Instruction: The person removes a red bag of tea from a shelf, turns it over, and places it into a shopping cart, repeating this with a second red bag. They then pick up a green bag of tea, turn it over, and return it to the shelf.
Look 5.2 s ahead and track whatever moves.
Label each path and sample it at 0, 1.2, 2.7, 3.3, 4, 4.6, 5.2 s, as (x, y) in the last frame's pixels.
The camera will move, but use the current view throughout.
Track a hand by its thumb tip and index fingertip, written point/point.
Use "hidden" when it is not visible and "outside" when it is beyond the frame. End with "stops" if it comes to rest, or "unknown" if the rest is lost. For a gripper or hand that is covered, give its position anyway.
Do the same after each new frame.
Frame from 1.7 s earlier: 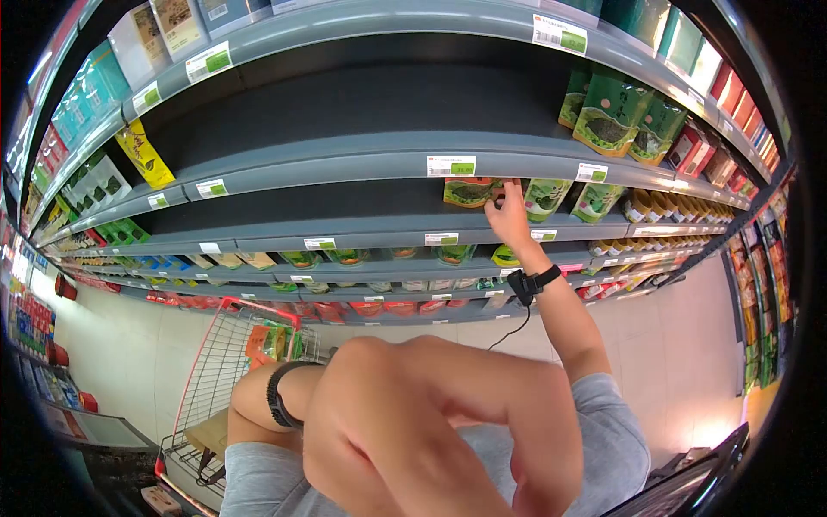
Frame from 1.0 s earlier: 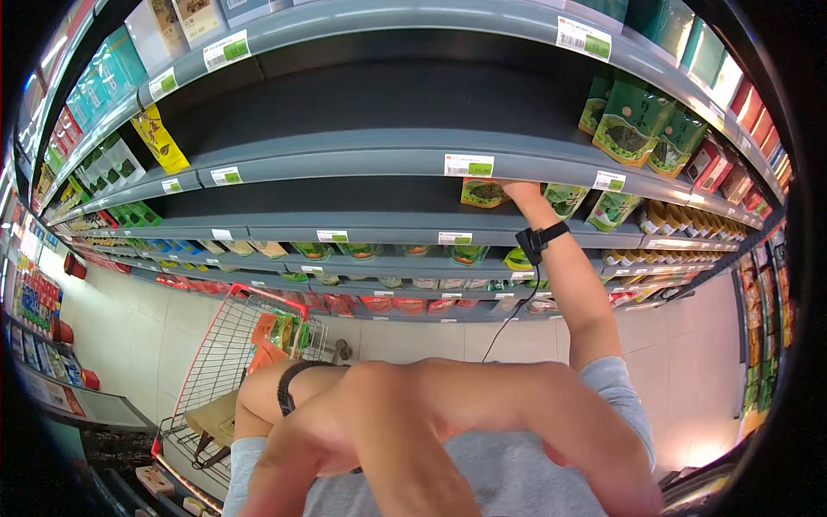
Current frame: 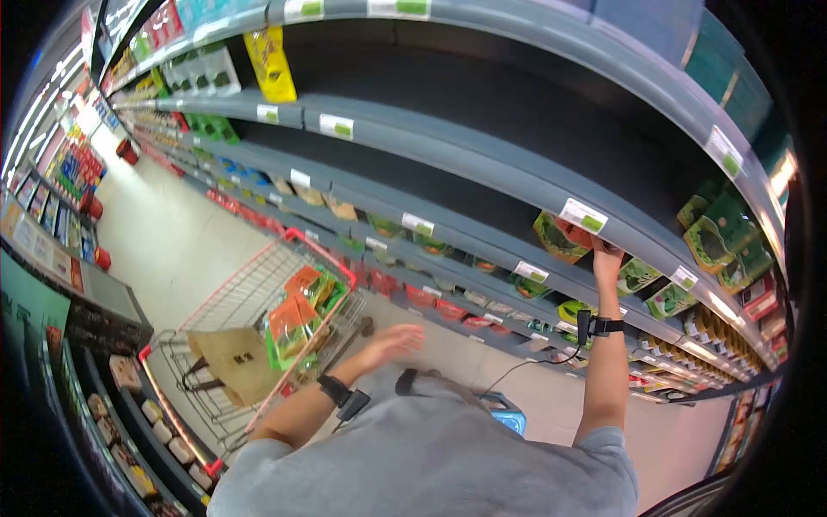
orange-red tea pouch: (566, 234) (284, 282) (277, 294) (291, 300) (306, 313) (322, 297) (322, 297)
light green tea pouch with landscape print: hidden (264, 339) (264, 339) (264, 339) (264, 339) (277, 350) (270, 341)
left hand: (407, 334)/(423, 329) (257, 315)/(263, 303) (251, 302)/(259, 293) (269, 305)/(278, 302) (269, 318)/(277, 316) (282, 366)/(284, 365) (280, 361)/(280, 362)
right hand: (595, 234)/(605, 226) (270, 283)/(274, 280) (263, 294)/(270, 285) (266, 319)/(266, 308) (285, 309)/(289, 310) (311, 302)/(313, 303) (330, 310)/(330, 312)

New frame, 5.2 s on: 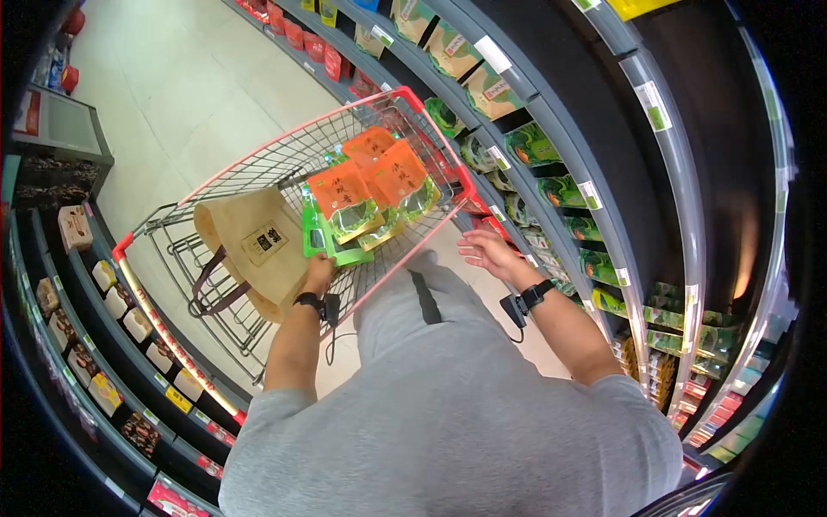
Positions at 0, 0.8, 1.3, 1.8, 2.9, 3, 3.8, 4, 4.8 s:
light green tea pouch with landscape print: (322, 230) (563, 244) (628, 312) (620, 311) (580, 261) (585, 252) (587, 256) (588, 260) (596, 262)
left hand: (334, 260)/(333, 261) (531, 305)/(535, 296) (609, 342)/(613, 325) (608, 335)/(607, 320) (568, 280)/(566, 268) (569, 270)/(567, 257) (574, 279)/(574, 268) (577, 280)/(577, 271) (586, 282)/(586, 272)
right hand: (470, 240)/(463, 239) (584, 309)/(569, 290) (626, 341)/(626, 322) (619, 341)/(621, 325) (580, 289)/(577, 276) (603, 281)/(603, 270) (722, 435)/(738, 420) (722, 432)/(736, 419) (727, 423)/(737, 414)

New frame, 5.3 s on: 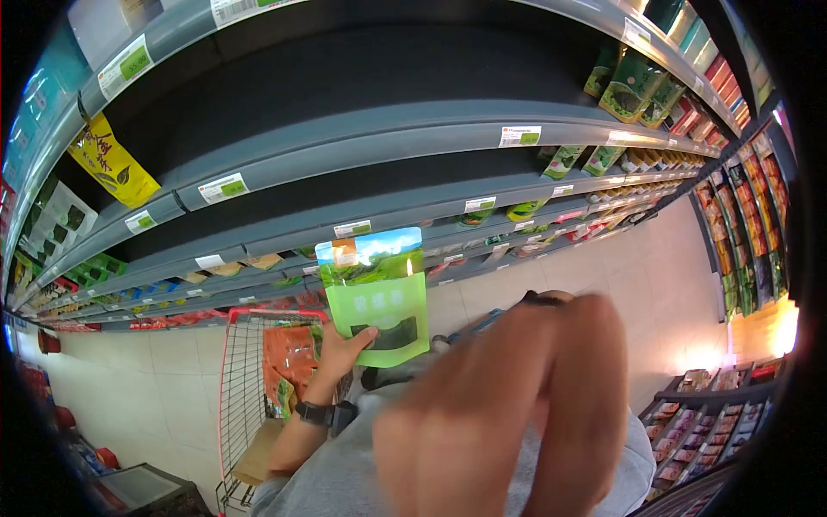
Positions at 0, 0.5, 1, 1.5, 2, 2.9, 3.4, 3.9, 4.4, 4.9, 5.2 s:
light green tea pouch with landscape print: (376, 296) (372, 298) (344, 277) (368, 278) (370, 291) (441, 277) (424, 270) (342, 289) (305, 202) (299, 193) (297, 194)
left hand: (373, 329)/(370, 319) (370, 333)/(367, 322) (342, 318)/(337, 302) (360, 318)/(349, 292) (388, 322)/(384, 299) (433, 310)/(431, 298) (405, 310)/(386, 282) (340, 300)/(343, 289) (270, 204)/(277, 204) (259, 193)/(262, 190) (260, 214)/(259, 204)
right hand: (575, 463)/(506, 489) (601, 431)/(535, 424) (390, 295)/(382, 265) (382, 303)/(379, 283) (399, 326)/(394, 301) (474, 292)/(462, 287) (439, 292)/(434, 279) (383, 293)/(378, 267) (341, 195)/(342, 192) (329, 186)/(333, 185) (337, 192)/(337, 182)

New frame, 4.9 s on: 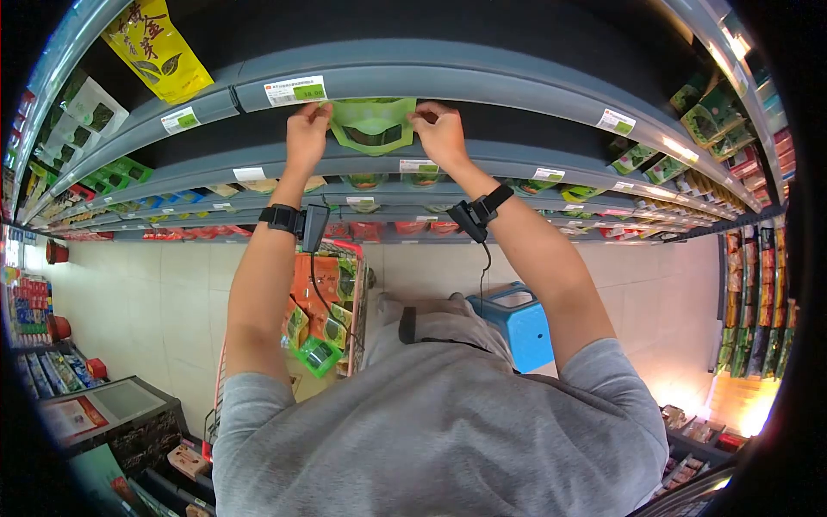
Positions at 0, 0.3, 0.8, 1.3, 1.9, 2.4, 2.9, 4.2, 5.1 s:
orange-red tea pouch: hidden hidden hidden (326, 320) (331, 322) (305, 344) (459, 256) (552, 239) (566, 215)
left hand: (328, 107)/(331, 104) (325, 129)/(325, 119) (344, 356)/(346, 353) (329, 349)/(329, 348) (343, 344)/(344, 349) (304, 353)/(307, 355) (448, 320)/(447, 313) (544, 224)/(542, 220) (558, 250)/(559, 205)
right hand: (411, 115)/(414, 115) (418, 124)/(418, 113) (453, 238)/(448, 235) (419, 282)/(415, 280) (393, 295)/(390, 292) (385, 299)/(384, 298) (495, 263)/(479, 259) (587, 229)/(576, 226) (582, 222)/(574, 216)

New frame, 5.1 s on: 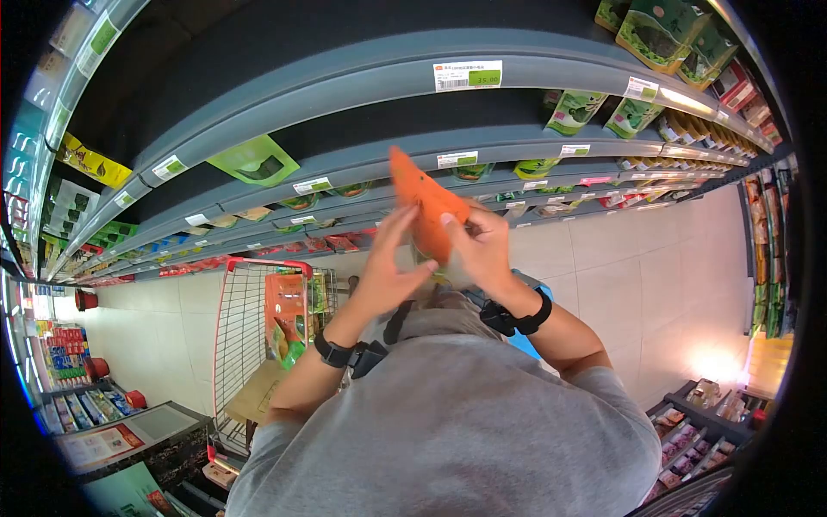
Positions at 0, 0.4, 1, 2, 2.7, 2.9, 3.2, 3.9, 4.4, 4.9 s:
orange-red tea pouch: (429, 213) (412, 208) (412, 233) (411, 239) (408, 131) (408, 117) (406, 111) (404, 105) stops
left hand: (424, 257)/(408, 204) (390, 220)/(392, 210) (375, 208)/(385, 205) (386, 195)/(401, 185) (368, 131)/(371, 132) (361, 108)/(361, 107) (359, 98)/(355, 93) (364, 169)/(367, 167) (339, 333)/(341, 331) (295, 382)/(299, 382)
right hand: (442, 220)/(437, 212) (403, 256)/(401, 228) (451, 194)/(450, 197) (440, 229)/(431, 233) (451, 115)/(449, 114) (446, 92)/(449, 81) (448, 84)/(452, 75) (448, 107)/(446, 100) (326, 274)/(324, 276) (277, 353)/(277, 353)

